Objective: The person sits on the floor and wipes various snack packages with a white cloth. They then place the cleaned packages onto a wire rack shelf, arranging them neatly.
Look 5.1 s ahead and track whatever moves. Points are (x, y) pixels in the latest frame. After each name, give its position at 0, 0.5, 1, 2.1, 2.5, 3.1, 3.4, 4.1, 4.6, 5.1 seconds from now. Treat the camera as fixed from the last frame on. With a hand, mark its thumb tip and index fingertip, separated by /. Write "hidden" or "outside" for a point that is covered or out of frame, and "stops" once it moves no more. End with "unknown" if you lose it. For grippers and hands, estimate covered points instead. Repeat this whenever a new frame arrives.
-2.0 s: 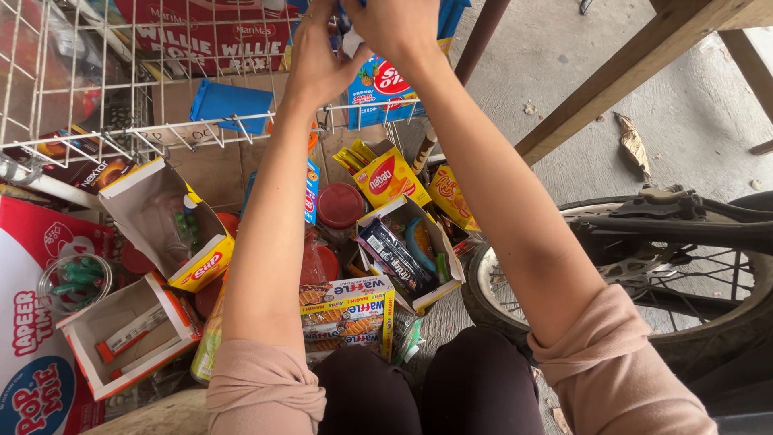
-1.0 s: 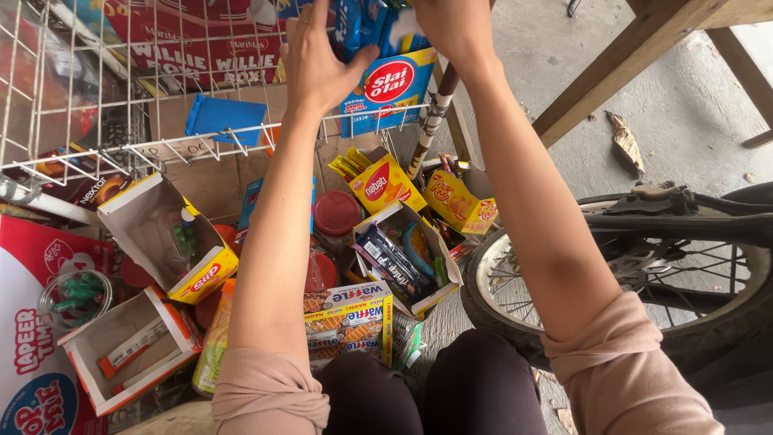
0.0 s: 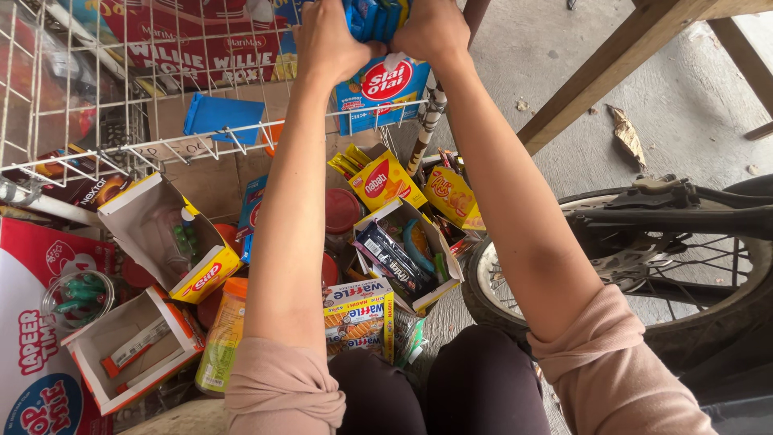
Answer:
large blue Slai O'lai box of biscuit packs: (382, 75) (383, 73) (382, 79) (381, 79) (373, 143) stops
crumpled white cloth: (404, 39) (406, 47) (430, 85) (439, 98) (442, 103) hidden hidden hidden (357, 247) (389, 232)
purple and blue Slai O'lai biscuit pack: hidden hidden hidden hidden (258, 258) (258, 258) (258, 271) (290, 260) (331, 245) (367, 238)
small blue Slai O'lai carton: (255, 211) (255, 211) (255, 211) (255, 211) (255, 211) (255, 211) (255, 211) (255, 211) (271, 215) (280, 240)
left hand: (378, 49)/outside (379, 29)/outside (361, 75)/outside (352, 43)/(322, 2) (363, 66)/(307, 17) (351, 199)/(338, 188) (287, 226)/(264, 231) (284, 253)/(248, 243) (313, 228)/(295, 210) (363, 214)/(379, 193)
right hand: (397, 43)/(408, 5) (401, 20)/outside (422, 61)/(415, 2) (421, 38)/(438, 3) (426, 87)/(442, 66) (407, 199)/(414, 184) (394, 210)/(399, 197) (366, 235)/(369, 217) (338, 266)/(336, 208) (370, 239)/(363, 240)

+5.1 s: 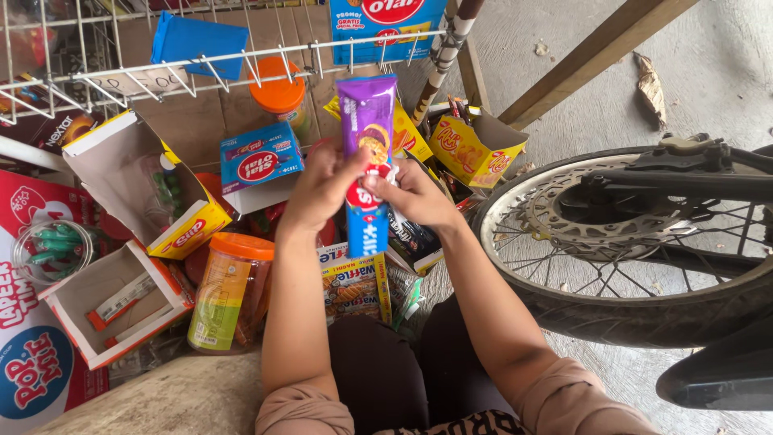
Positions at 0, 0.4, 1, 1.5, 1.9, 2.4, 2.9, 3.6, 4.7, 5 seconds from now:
crumpled white cloth: (389, 175) (432, 152) (368, 127) (313, 210) (319, 225) (360, 161) (365, 153) (398, 137) (322, 207) (335, 233)
purple and blue Slai O'lai biscuit pack: (367, 167) (347, 150) (358, 173) (301, 147) (250, 145) (268, 148) (297, 118) (338, 155) (270, 131) (267, 145)
left hand: (361, 148)/(380, 128) (341, 126)/(375, 107) (333, 126)/(370, 124) (253, 114)/(300, 85) (182, 125)/(207, 77) (197, 121)/(232, 72) (305, 115)/(246, 88) (313, 123)/(360, 116) (249, 114)/(290, 76) (242, 112)/(285, 75)
right hand: (367, 181)/(359, 183) (429, 133)/(433, 125) (376, 178)/(351, 149) (354, 238)/(323, 236) (362, 240)/(338, 240) (380, 168)/(370, 150) (355, 190)/(349, 164) (407, 165)/(409, 131) (354, 230)/(325, 226) (368, 228)/(342, 229)

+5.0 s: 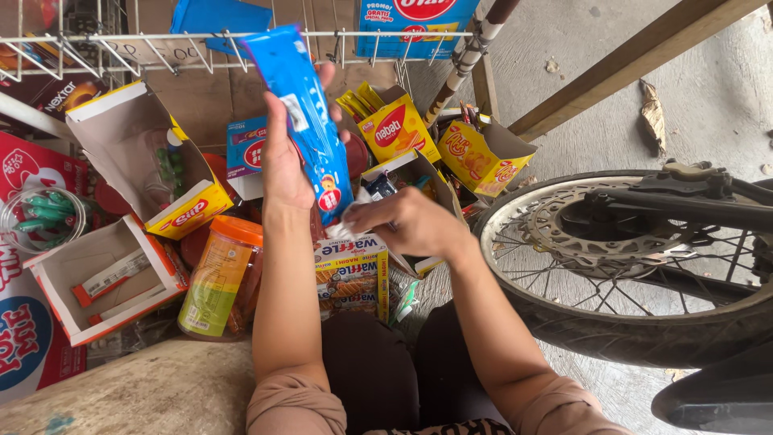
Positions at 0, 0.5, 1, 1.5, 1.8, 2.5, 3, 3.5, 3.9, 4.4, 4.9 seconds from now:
crumpled white cloth: (345, 225) (402, 126) (454, 114) (407, 100) (447, 103) (322, 179) (319, 162) (384, 189) (445, 114) (379, 124) (330, 170)
purple and blue Slai O'lai biscuit pack: (307, 123) (382, 182) (378, 174) (375, 179) (368, 161) (295, 118) (261, 144) (286, 114) (377, 157) (371, 151) (320, 128)
left hand: (265, 93)/(310, 62) (387, 146)/(403, 128) (378, 145)/(402, 121) (379, 149)/(394, 128) (361, 131)/(389, 118) (259, 105)/(300, 109) (214, 133)/(245, 124) (252, 99)/(271, 67) (365, 126)/(395, 146) (355, 117)/(391, 119) (283, 102)/(327, 98)
right hand: (379, 223)/(354, 222) (414, 154)/(399, 134) (465, 133)/(460, 115) (433, 146)/(416, 116) (452, 138)/(445, 108) (356, 208)/(321, 191) (342, 202)/(327, 174) (375, 180)/(377, 173) (441, 137)/(452, 109) (387, 172)/(367, 145) (362, 208)/(333, 190)

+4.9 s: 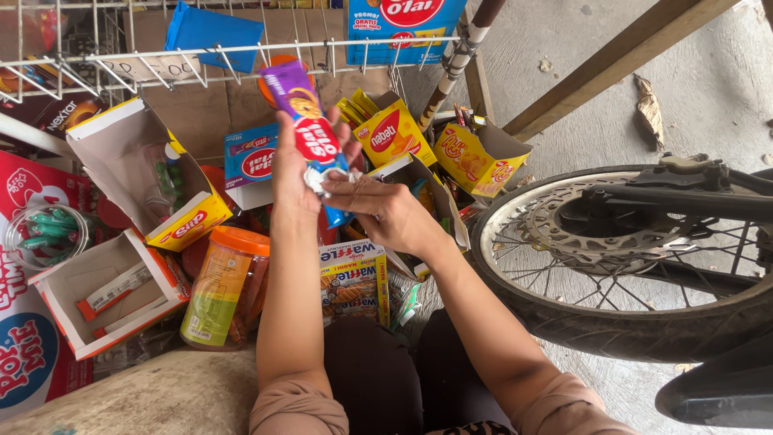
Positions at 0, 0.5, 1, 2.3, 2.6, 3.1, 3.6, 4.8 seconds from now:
large blue Slai O'lai box of biscuit packs: (405, 27) (405, 27) (405, 27) outside outside outside outside outside
crumpled white cloth: (321, 178) (372, 183) (374, 200) outside hidden hidden hidden outside
purple and blue Slai O'lai biscuit pack: (312, 137) (296, 127) (300, 122) outside outside outside outside (420, 49)
left hand: (273, 113)/(317, 107) (246, 118)/(286, 99) (268, 117)/(279, 93) (396, 27)/outside (400, 16)/outside (394, 11)/outside (401, 14)/outside (357, 55)/(361, 68)
right hand: (355, 213)/(324, 197) (395, 188)/(372, 178) (381, 163)/(374, 156) outside outside outside outside (466, 20)/outside

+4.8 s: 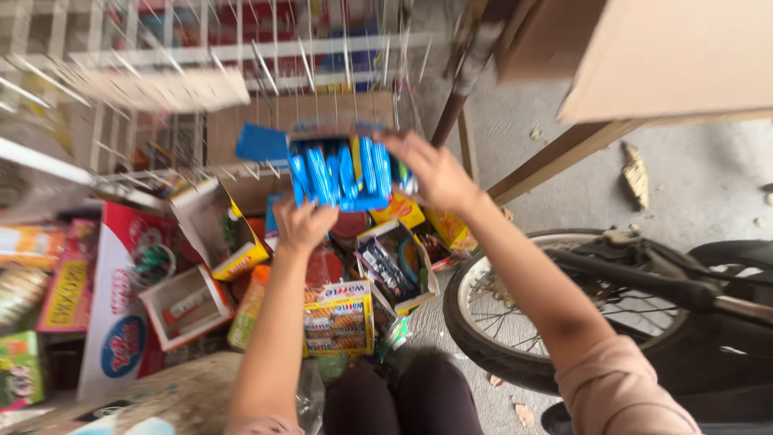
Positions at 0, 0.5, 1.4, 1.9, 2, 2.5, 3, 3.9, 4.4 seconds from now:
large blue Slai O'lai box of biscuit packs: (343, 174) (300, 223) hidden hidden hidden hidden hidden hidden hidden
crumpled white cloth: (408, 184) (423, 249) hidden hidden hidden hidden hidden hidden hidden
purple and blue Slai O'lai biscuit pack: (362, 203) (332, 281) hidden hidden hidden hidden hidden hidden hidden
left hand: (330, 196)/(329, 207) (283, 266)/(275, 289) unknown
right hand: (393, 187)/(380, 136) (388, 279)/(359, 148) unknown

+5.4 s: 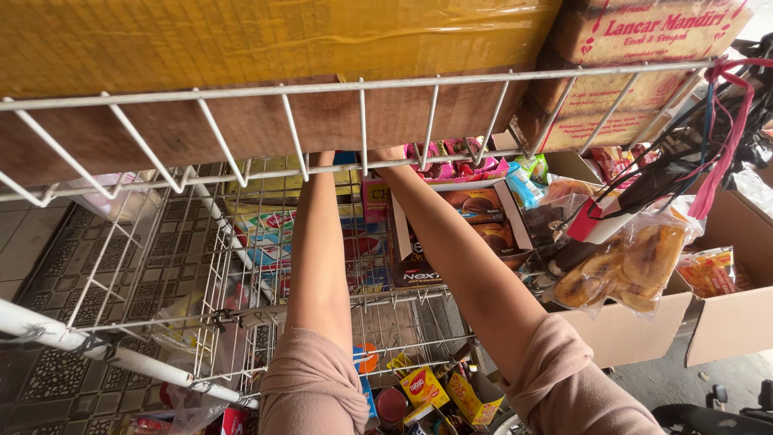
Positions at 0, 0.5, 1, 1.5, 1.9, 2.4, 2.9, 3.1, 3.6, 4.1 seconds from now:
large blue Slai O'lai box of biscuit packs: (345, 158) (348, 158) (327, 174) (308, 189) (308, 189) (308, 189) hidden hidden hidden hidden
crumpled white cloth: hidden hidden hidden (361, 203) (386, 291) outside outside outside outside outside
left hand: (296, 23)/outside (336, 94)/(306, 76) (334, 145)/(318, 130) (339, 195)/(331, 180) (367, 301)/(359, 282) outside outside outside outside outside
right hand: (348, 121)/(352, 99) (343, 121)/(348, 94) (333, 140)/(331, 123) (373, 192)/(366, 179) (374, 297)/(373, 268) outside outside outside outside outside

